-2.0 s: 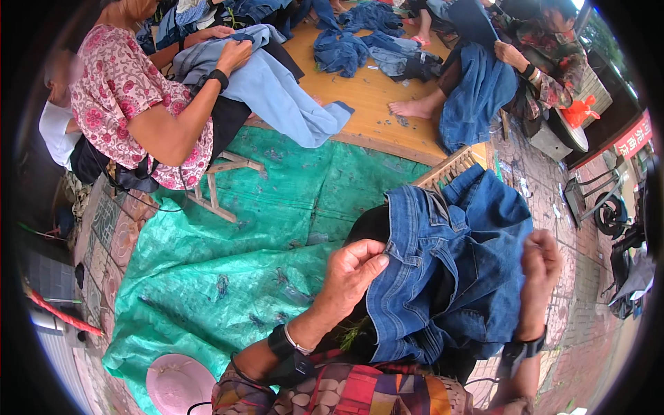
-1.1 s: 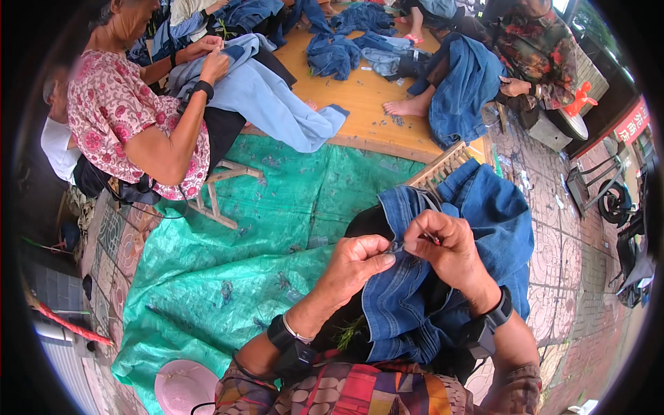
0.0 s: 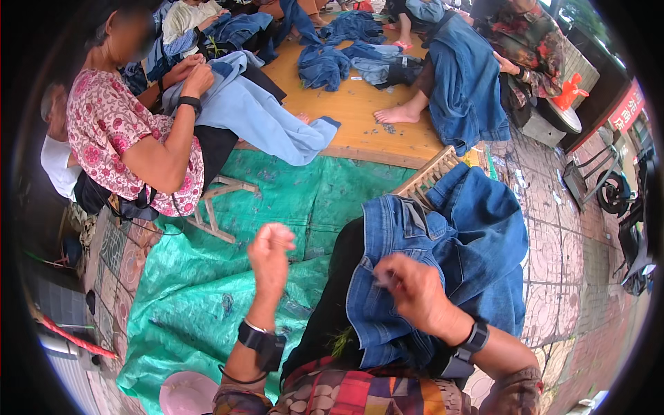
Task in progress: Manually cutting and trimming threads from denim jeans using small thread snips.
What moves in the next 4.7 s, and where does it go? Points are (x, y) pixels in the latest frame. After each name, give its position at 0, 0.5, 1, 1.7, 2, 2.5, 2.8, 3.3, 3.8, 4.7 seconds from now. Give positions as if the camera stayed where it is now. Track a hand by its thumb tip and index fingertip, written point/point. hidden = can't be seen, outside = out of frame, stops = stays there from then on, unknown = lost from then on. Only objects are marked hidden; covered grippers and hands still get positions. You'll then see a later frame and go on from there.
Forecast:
blue denim jeans: (451, 265) (426, 268) (427, 274) (421, 266) (435, 285) (421, 280) (424, 282) (412, 297) stops
small metal thread snips: (384, 280) (447, 255) (460, 216) (529, 164) hidden hidden hidden (448, 264) (475, 255) (456, 256)
left hand: (287, 236)/(286, 237) (364, 212)/(343, 227) (312, 276)/(322, 264) (226, 179)/(247, 170) (209, 220)/(221, 200) (379, 239)/(382, 197) (415, 257)/(410, 239) (400, 280)/(397, 240) (404, 281)/(401, 242) (403, 275)/(404, 261)
right hand: (388, 279)/(382, 272) (448, 250)/(443, 235) (461, 229)/(451, 208) (510, 174)/(514, 171) (559, 197)/(564, 217) (487, 221)/(499, 225) (490, 200)/(496, 201) (417, 265)/(417, 244) (449, 251)/(457, 238) (425, 263)/(436, 241)

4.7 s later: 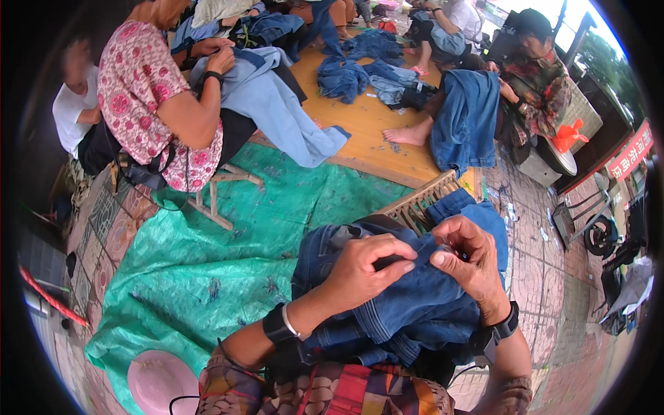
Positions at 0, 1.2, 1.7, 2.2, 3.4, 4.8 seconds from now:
blue denim jeans: (410, 294) (392, 287) (391, 292) (381, 305) (395, 302) (398, 303)
small metal thread snips: (456, 253) (423, 250) (436, 267) (395, 291) (410, 286) (411, 286)
left hand: (407, 268)/(410, 255) (325, 282)/(336, 255) (353, 284)/(366, 279) (358, 293)/(361, 270) (363, 278)/(385, 280) (368, 280)/(383, 279)
right hand: (430, 257)/(440, 240) (401, 266)/(402, 242) (409, 275)/(413, 257) (385, 290)/(379, 280) (400, 296)/(404, 273) (402, 295)/(405, 278)

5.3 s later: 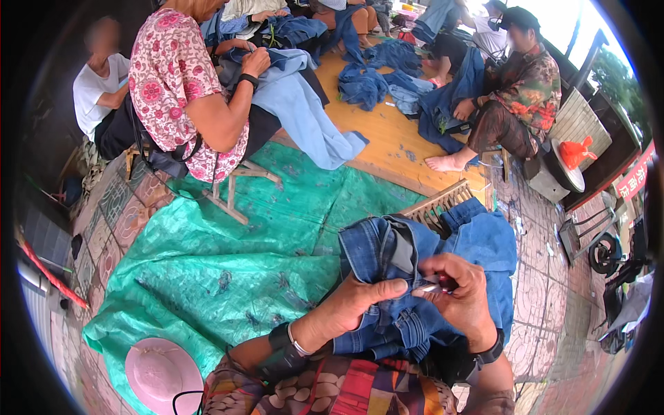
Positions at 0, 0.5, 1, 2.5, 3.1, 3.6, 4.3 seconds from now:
blue denim jeans: (417, 301) (420, 290) (421, 292) (404, 292) (409, 301) (410, 300) (405, 293)
small metal thread snips: (437, 285) (459, 287) (456, 287) (424, 290) (415, 276) (406, 277) (425, 280)
left hand: (398, 280)/(407, 262) (381, 281)/(387, 266) (391, 278)/(391, 252) (370, 279)/(374, 277) (374, 290)/(378, 277) (388, 293)/(383, 280) (387, 292)/(383, 277)
right hand: (414, 292)/(426, 269) (437, 286)/(445, 274) (427, 305)/(445, 265) (415, 297)/(413, 277) (406, 293)/(413, 265) (404, 290)/(409, 267) (402, 299)/(415, 267)

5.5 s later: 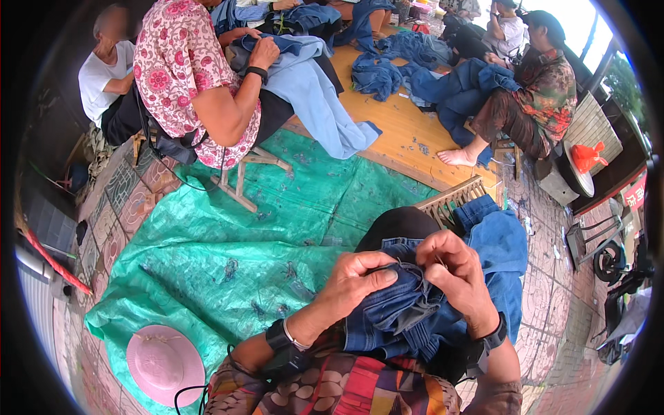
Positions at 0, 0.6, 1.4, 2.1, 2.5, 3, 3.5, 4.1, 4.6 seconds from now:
small metal thread snips: (442, 264) (422, 277) (458, 273) (448, 275) (442, 277) (454, 266) (437, 284) (436, 286) (430, 284)
left hand: (400, 280)/(400, 273) (404, 286)/(399, 273) (384, 268)/(388, 257) (379, 262)/(384, 240) (402, 293)/(406, 251) (394, 279)/(399, 257) (407, 288)/(409, 262) (402, 288)/(408, 266) (401, 289)/(407, 268)
right hand: (419, 269)/(425, 261) (416, 288)/(424, 272) (436, 280)/(444, 263) (425, 279)/(436, 269) (417, 276)/(424, 271) (437, 271)/(445, 261) (432, 298)/(444, 274) (428, 299)/(441, 277) (425, 295)/(436, 278)

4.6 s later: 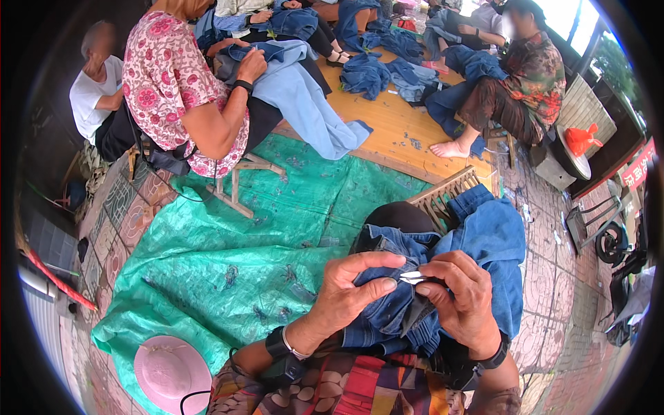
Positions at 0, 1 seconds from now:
small metal thread snips: (422, 277) (451, 279)
left hand: (394, 284)/(399, 262) (380, 291)/(386, 263)

